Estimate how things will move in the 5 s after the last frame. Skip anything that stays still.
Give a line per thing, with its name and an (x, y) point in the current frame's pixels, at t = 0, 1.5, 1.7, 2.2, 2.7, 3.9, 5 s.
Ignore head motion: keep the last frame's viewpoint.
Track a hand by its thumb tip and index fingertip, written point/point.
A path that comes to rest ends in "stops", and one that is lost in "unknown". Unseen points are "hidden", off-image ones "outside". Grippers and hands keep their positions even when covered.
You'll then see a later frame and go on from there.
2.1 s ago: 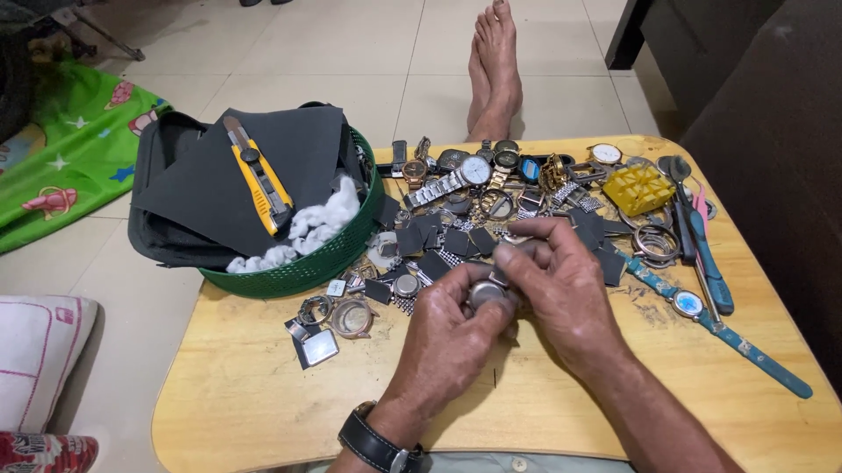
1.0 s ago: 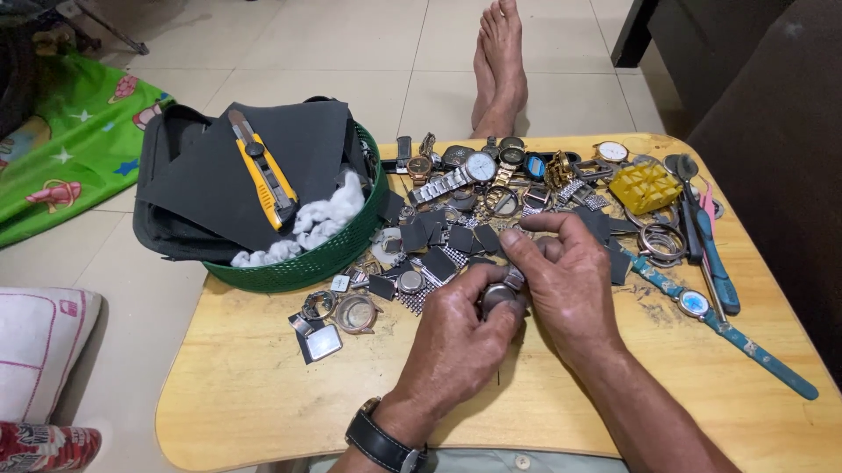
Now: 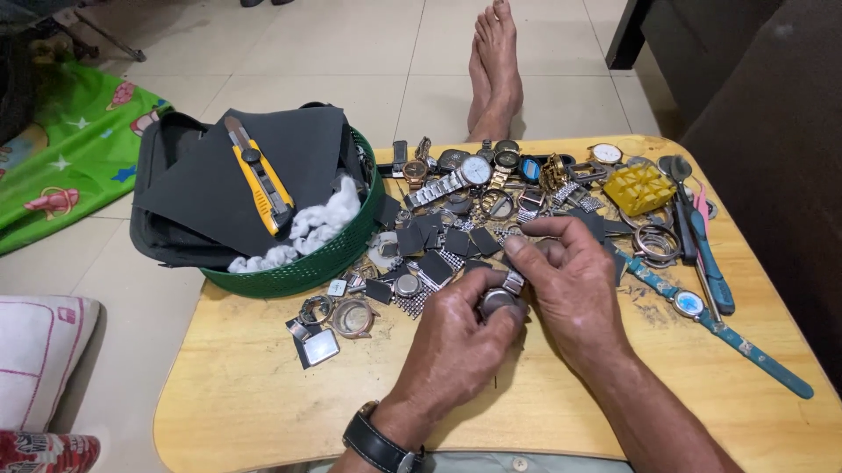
silver metal-band wristwatch: (507, 292) (489, 285) (492, 284) (489, 285) (504, 285) (495, 282) (493, 289)
left hand: (512, 316)/(521, 295) (501, 300)/(518, 287) (500, 298)/(518, 303) (502, 293)/(518, 292) (503, 305)/(519, 310) stops
right hand: (514, 252)/(524, 228) (500, 272)/(510, 228) (505, 262)/(507, 229) (494, 271)/(499, 229) (507, 250)/(510, 232) (509, 262)/(510, 232) (501, 273)/(494, 237)

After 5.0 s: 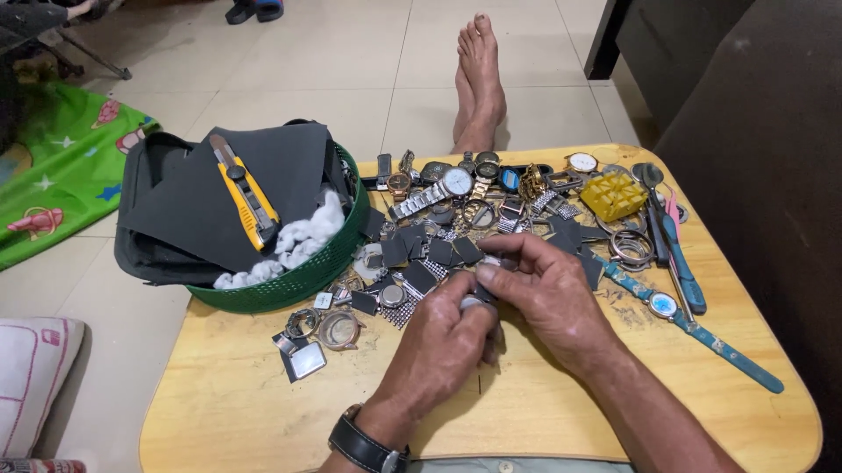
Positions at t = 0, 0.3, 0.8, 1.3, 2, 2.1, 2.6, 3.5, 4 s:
left hand: (484, 309)/(503, 310) (483, 304)/(499, 307) (488, 306)/(506, 311) (483, 301)/(503, 297) (496, 313)/(501, 299) (494, 315)/(507, 295) stops
right hand: (485, 280)/(478, 245) (489, 276)/(479, 243) (498, 256)/(498, 239) (488, 281)/(481, 249) (489, 282)/(479, 255) (489, 284)/(482, 256) (483, 281)/(470, 257) (487, 275)/(497, 225) (491, 264)/(496, 231)

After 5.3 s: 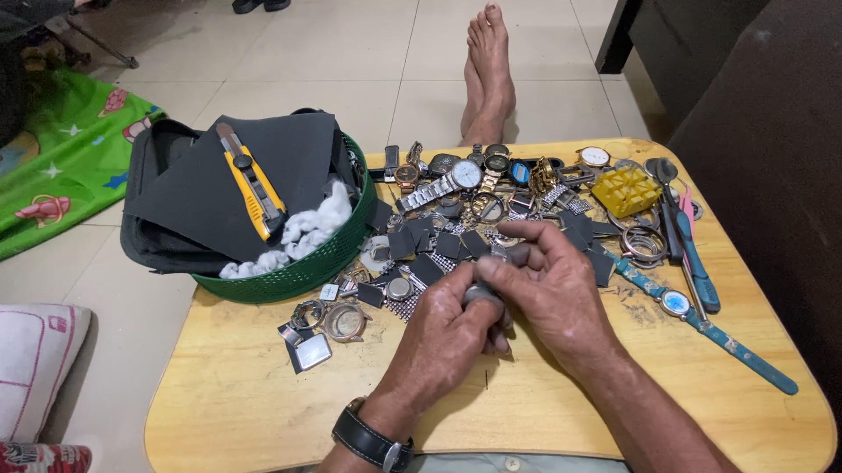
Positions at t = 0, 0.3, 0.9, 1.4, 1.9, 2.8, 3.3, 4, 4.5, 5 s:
right hand: (491, 270)/(500, 227) (499, 263)/(510, 221) (494, 271)/(494, 235) (489, 272)/(482, 239) (490, 276)/(488, 224) (491, 277)/(486, 241) (492, 259)/(492, 235) (490, 271)/(483, 244) (498, 264)/(487, 241) (498, 261)/(497, 234)

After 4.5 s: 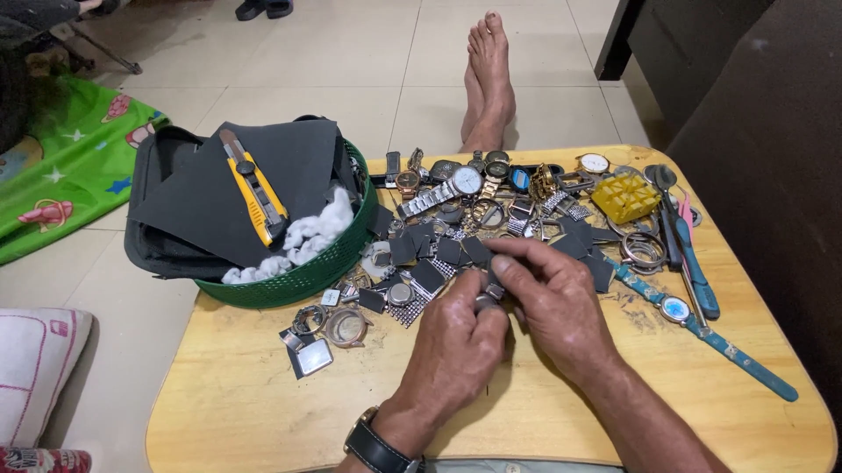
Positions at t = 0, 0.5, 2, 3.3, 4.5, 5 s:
silver metal-band wristwatch: (491, 294) (491, 292) (487, 290) (493, 285) (492, 287) (487, 278)
left hand: (495, 313)/(507, 308) (493, 313)/(506, 309) (495, 294)/(507, 314) (490, 284)/(503, 310) (487, 291)/(512, 305) (497, 283)/(507, 307)
right hand: (500, 270)/(488, 247) (499, 267)/(498, 240) (496, 276)/(496, 242) (503, 268)/(497, 252) (509, 260)/(510, 236) (495, 273)/(481, 251)

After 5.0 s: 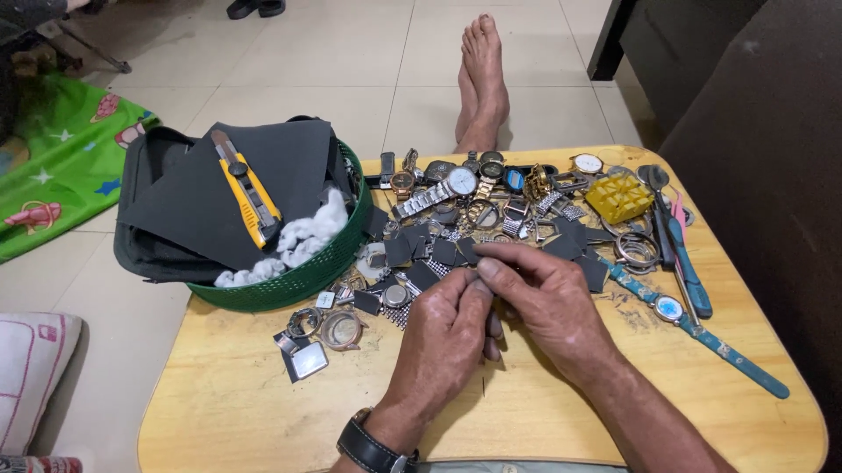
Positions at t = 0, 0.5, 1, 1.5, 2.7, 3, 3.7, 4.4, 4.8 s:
silver metal-band wristwatch: (482, 279) (497, 290) (477, 280) (484, 280) (476, 273) (482, 278) (476, 275) (482, 276) (487, 276)
left hand: (491, 283)/(501, 308) (496, 298)/(506, 321) (480, 287)/(488, 313) (479, 286)/(491, 295) (467, 281)/(486, 292) (479, 285)/(482, 305) (479, 282)/(479, 307) (470, 289)/(484, 294) (472, 290)/(484, 298)
right hand: (489, 274)/(475, 252) (500, 259)/(499, 235) (486, 275)/(473, 253) (486, 252)/(482, 233) (490, 265)/(478, 250) (490, 256)/(486, 242) (493, 257)/(503, 222) (487, 251)/(484, 232) (498, 246)/(496, 227)

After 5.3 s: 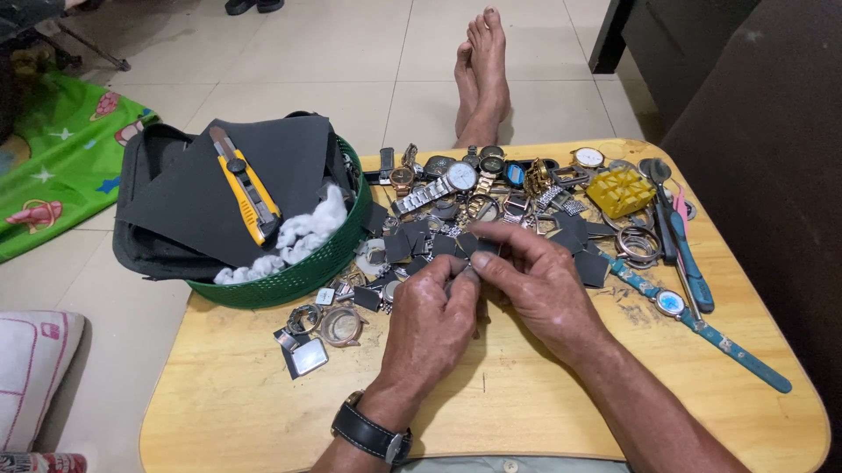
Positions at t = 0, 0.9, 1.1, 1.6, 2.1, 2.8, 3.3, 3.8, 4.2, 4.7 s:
small dark sandpaper piece: hidden hidden hidden (492, 255) (500, 238) hidden hidden (484, 252) (486, 252) hidden
left hand: (473, 280)/(483, 286) (473, 281)/(479, 295) (471, 280)/(478, 297) (476, 282)/(486, 292) (473, 279)/(489, 295) (466, 274)/(487, 288) (458, 270)/(479, 287) (477, 276)/(477, 300) stops
right hand: (479, 269)/(471, 229) (479, 262)/(487, 210) (479, 261)/(485, 210) (486, 241)/(496, 214) (484, 245)/(497, 216) (478, 243)/(487, 216) (460, 251)/(463, 222) (482, 244)/(485, 220) (484, 243)/(489, 213) (475, 260)/(463, 238)

